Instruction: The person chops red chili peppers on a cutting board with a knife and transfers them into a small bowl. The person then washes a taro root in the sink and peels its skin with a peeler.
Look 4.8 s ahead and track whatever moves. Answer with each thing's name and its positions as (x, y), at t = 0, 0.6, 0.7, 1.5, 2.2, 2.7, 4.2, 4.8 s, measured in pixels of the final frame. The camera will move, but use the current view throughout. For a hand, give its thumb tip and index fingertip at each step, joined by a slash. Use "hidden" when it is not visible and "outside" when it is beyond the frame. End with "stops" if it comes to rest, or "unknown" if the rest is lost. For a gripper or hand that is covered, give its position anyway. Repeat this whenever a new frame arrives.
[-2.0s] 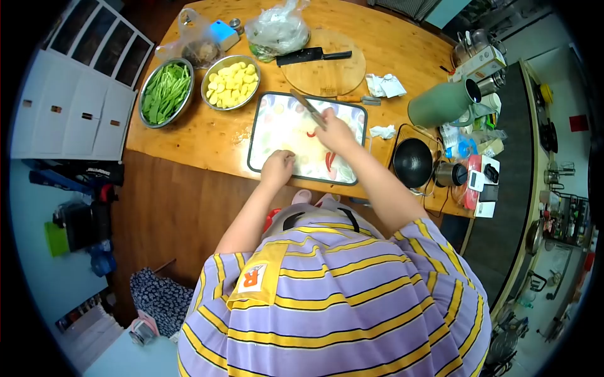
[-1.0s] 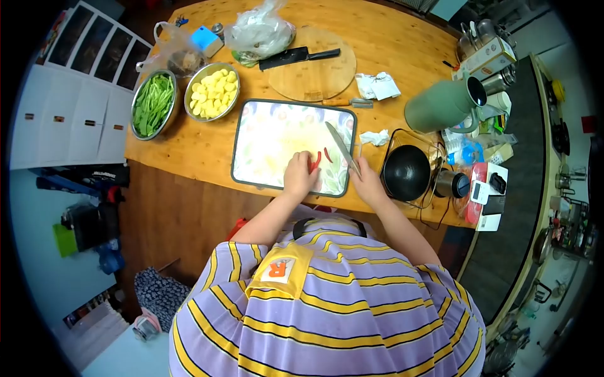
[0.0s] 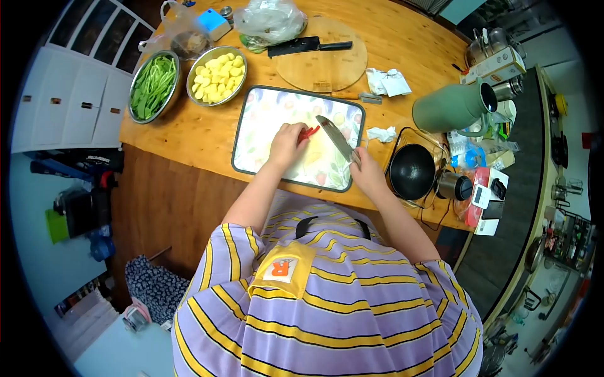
steel kitchen knife: (337, 139) (324, 130) (323, 129) (325, 129) (321, 125) (316, 125) (309, 125) (320, 134)
right hand: (352, 162)/(355, 152) (342, 148)/(345, 143) (342, 149)/(346, 144) (344, 145)/(348, 139) (337, 142)/(345, 138) (330, 143)/(338, 139) (323, 143)/(332, 141) (333, 149)/(342, 147)

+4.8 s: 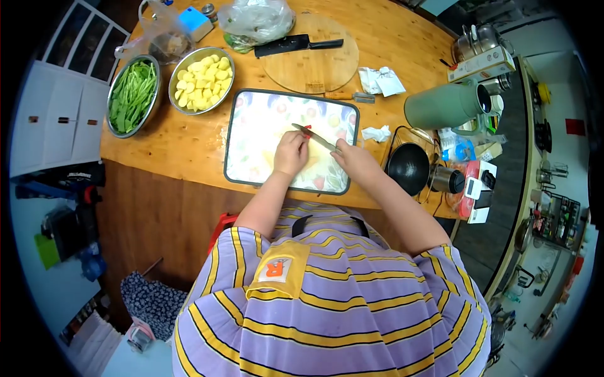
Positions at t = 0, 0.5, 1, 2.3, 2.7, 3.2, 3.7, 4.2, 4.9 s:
steel kitchen knife: (318, 139) (308, 125) (314, 137) (315, 141) (316, 138) (316, 143) (315, 131) (313, 143) (308, 130)
right hand: (333, 155)/(341, 151) (322, 143)/(330, 139) (334, 153)/(336, 149) (334, 154)/(338, 153) (333, 153)/(339, 153) (334, 157)/(339, 156) (329, 143)/(334, 142) (331, 155)/(336, 154) (324, 145)/(330, 145)

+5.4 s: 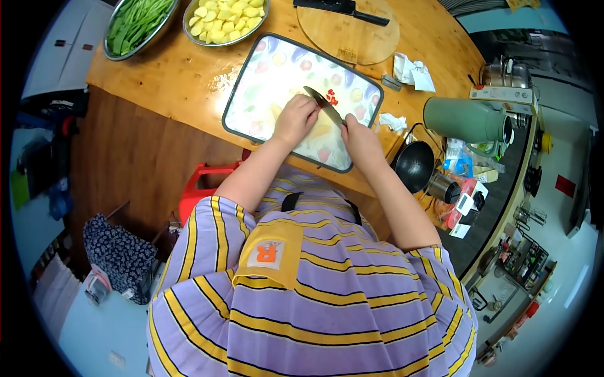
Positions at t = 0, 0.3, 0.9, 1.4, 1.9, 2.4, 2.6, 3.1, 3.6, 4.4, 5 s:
steel kitchen knife: (327, 107) (325, 95) (325, 110) (324, 101) (318, 109) (323, 109) (321, 114) (334, 102) (330, 112) (327, 111) (322, 92)
right hand: (342, 128)/(349, 128) (336, 114)/(345, 116) (340, 129)/(347, 128) (339, 121)/(345, 122) (333, 130)/(340, 129) (338, 127)/(345, 127) (336, 137)/(341, 135) (347, 124)/(354, 124) (344, 131)/(351, 130) (342, 130)/(349, 131) (333, 112)/(340, 112)

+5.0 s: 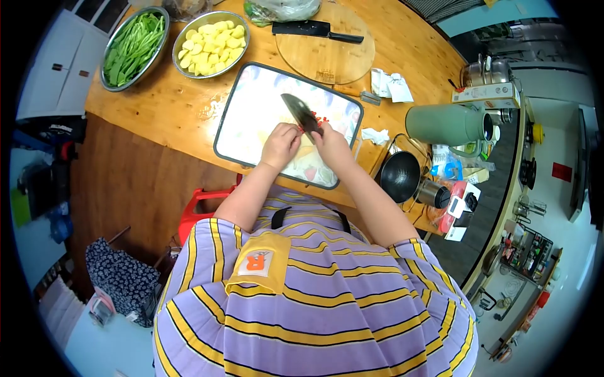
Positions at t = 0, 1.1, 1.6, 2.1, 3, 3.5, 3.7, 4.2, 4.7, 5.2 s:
steel kitchen knife: (302, 115) (299, 114) (304, 132) (293, 123) (294, 128) (297, 125) (297, 133) (288, 120) (298, 140) (297, 132)
left hand: (299, 137)/(298, 134) (298, 137)/(297, 134) (294, 137)/(293, 134) (296, 137)/(294, 135) (294, 141)/(292, 138) (289, 143)/(288, 141) (290, 143)/(290, 140) (291, 144)/(291, 141) (287, 144)/(285, 143) (288, 146)/(287, 145)
right hand: (313, 133)/(321, 132) (310, 133)/(317, 130) (318, 147)/(326, 147) (308, 139)/(316, 139) (306, 145)/(314, 145) (311, 144)/(319, 142) (312, 149)/(320, 149) (301, 137)/(309, 137) (313, 156)/(320, 156) (310, 145)/(316, 145)

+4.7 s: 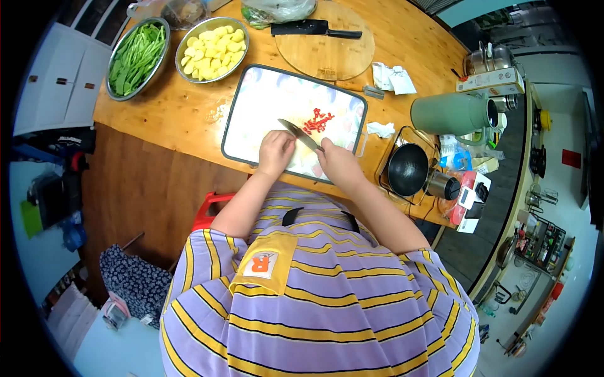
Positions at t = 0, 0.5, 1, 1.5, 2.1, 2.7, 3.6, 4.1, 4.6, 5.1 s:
steel kitchen knife: (303, 137) (302, 130) (322, 123) (346, 143) (316, 144) (420, 192) (427, 196) (436, 193) (398, 169) (320, 113)
red chili peppers: (317, 122) (317, 122) (313, 128) (313, 129) (307, 128) (413, 176) (402, 169) stops
left hand: (292, 142)/(291, 140) (294, 143)/(292, 143) (301, 132)/(300, 128) (304, 141)/(306, 106) (304, 137)/(310, 120) (409, 179)/(426, 172) (421, 185)/(430, 165) (415, 193)/(422, 177) (371, 150)/(388, 119) (228, 121)/(225, 106)
right hand: (318, 152)/(326, 152) (315, 142)/(322, 141) (342, 145)/(345, 142) (350, 156)/(350, 161) (313, 157)/(313, 159) (415, 205)/(417, 208) (426, 211)/(426, 215) (433, 208)/(432, 209) (397, 181)/(407, 175) (323, 149)/(319, 132)

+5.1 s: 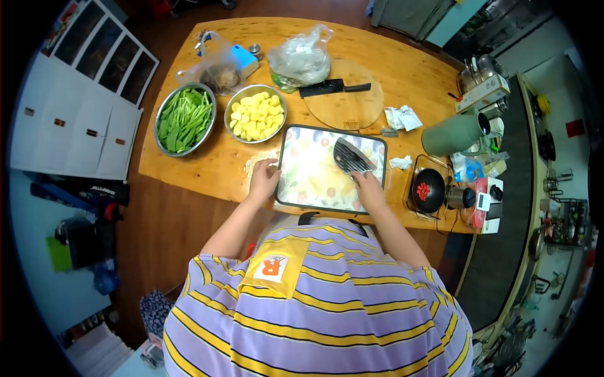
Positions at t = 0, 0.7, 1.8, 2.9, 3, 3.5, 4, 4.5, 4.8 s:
steel kitchen knife: (352, 158) (351, 160) (330, 160) stops
steel bowl of potato chunks: (256, 114) (256, 114) (256, 114) (264, 114) (269, 112) (282, 113) stops
clear plastic bag with taro: (215, 70) (215, 70) (215, 70) (215, 70) (215, 70) (215, 70) (215, 63) (217, 52) (216, 80)
left hand: (280, 172)/(275, 161) (286, 167)/(282, 157) (256, 188)/(255, 183) (245, 131)/(241, 123) (248, 128)/(245, 119) (182, 77)/(174, 68) (184, 50)/(191, 51) (172, 24)/(178, 27) (146, 47)/(162, 39)
right hand: (359, 186)/(354, 173) (355, 185)/(352, 171) (344, 182)/(337, 170) (271, 136)/(281, 132) (270, 133)/(281, 131) (216, 77)/(226, 68) (197, 49)/(217, 42) (217, 26)/(219, 29) (242, 38)/(242, 34)

